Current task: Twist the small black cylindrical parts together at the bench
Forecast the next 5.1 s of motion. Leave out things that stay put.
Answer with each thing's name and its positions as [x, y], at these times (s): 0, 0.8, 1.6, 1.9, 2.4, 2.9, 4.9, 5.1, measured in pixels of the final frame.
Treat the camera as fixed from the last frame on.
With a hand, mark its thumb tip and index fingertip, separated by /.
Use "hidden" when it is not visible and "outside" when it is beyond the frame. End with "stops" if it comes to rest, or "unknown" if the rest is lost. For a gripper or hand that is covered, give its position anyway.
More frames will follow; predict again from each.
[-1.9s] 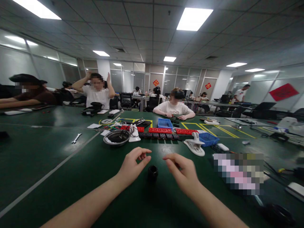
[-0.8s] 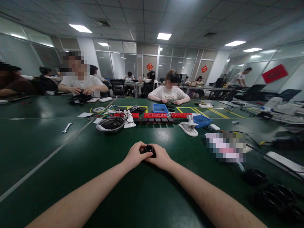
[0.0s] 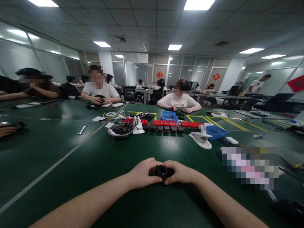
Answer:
black cylindrical ring cap: [161, 170] [162, 169] [161, 167] [161, 168] [162, 169] [163, 169] [162, 168] [165, 162]
left hand: [161, 181]/[165, 166] [163, 181]/[165, 168] [161, 176]/[163, 166] [163, 178]/[163, 167] [163, 178]/[166, 167] [164, 180]/[165, 168] [163, 182]/[161, 172] [162, 181]/[160, 173]
right hand: [166, 185]/[162, 174] [166, 184]/[163, 174] [163, 184]/[161, 173] [165, 185]/[162, 175] [167, 182]/[160, 174] [167, 183]/[161, 174] [157, 181]/[158, 165] [162, 169]/[165, 155]

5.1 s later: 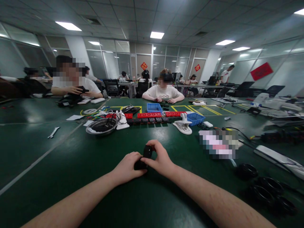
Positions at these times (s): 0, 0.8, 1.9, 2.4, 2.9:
black cylindrical base part: [140, 165] [136, 153] hidden hidden outside
left hand: [146, 170]/[144, 163] [141, 157]/[139, 151] unknown
right hand: [144, 159]/[147, 145] [150, 155]/[151, 142] [149, 156]/[148, 144] [148, 156]/[148, 145] [150, 148]/[149, 145]

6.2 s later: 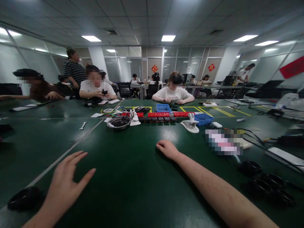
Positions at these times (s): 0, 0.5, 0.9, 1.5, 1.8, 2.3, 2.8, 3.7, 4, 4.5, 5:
black two-piece cylindrical fitting: [250, 168] [250, 168] [232, 165] [208, 161] [163, 151] [155, 149] [155, 148] [158, 148] [158, 152] stops
right hand: [157, 145]/[156, 147] [242, 142]/[237, 136] unknown

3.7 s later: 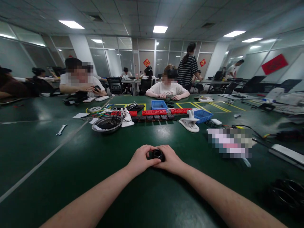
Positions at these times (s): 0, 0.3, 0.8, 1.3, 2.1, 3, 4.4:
black two-piece cylindrical fitting: [157, 155] [158, 162] [158, 162] [159, 161] [158, 158] stops
left hand: [159, 161]/[158, 151] [158, 169]/[160, 156] [158, 173]/[163, 155] [159, 171]/[161, 158] [159, 166]/[158, 155] stops
right hand: [155, 166]/[155, 152] [162, 176]/[154, 160] [162, 174]/[156, 163] [164, 173]/[160, 164] [161, 169]/[156, 159] stops

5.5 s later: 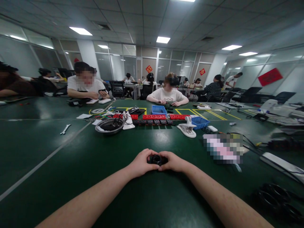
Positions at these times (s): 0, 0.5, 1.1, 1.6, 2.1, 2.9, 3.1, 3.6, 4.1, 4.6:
left hand: [159, 168]/[158, 157] [158, 165]/[156, 155] [159, 166]/[157, 156] [158, 166]/[158, 152] [159, 166]/[159, 156] [157, 168]/[157, 157] [157, 168]/[158, 156] [158, 168]/[158, 156] [158, 168]/[158, 156] [158, 162]/[154, 154]
right hand: [160, 171]/[157, 162] [153, 169]/[154, 153] [158, 169]/[155, 160] [157, 169]/[154, 160] [157, 169]/[156, 159] [156, 170]/[155, 162] [156, 170]/[156, 162] [157, 170]/[155, 162] [158, 170]/[155, 162] [154, 164]/[158, 158]

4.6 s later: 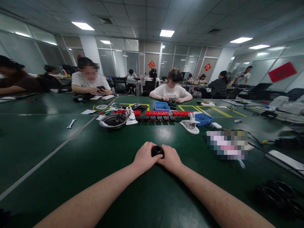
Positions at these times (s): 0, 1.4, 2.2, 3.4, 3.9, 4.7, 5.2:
right hand: [157, 158]/[161, 152] [160, 162]/[158, 155] [156, 158]/[161, 151] [161, 162]/[158, 156] stops

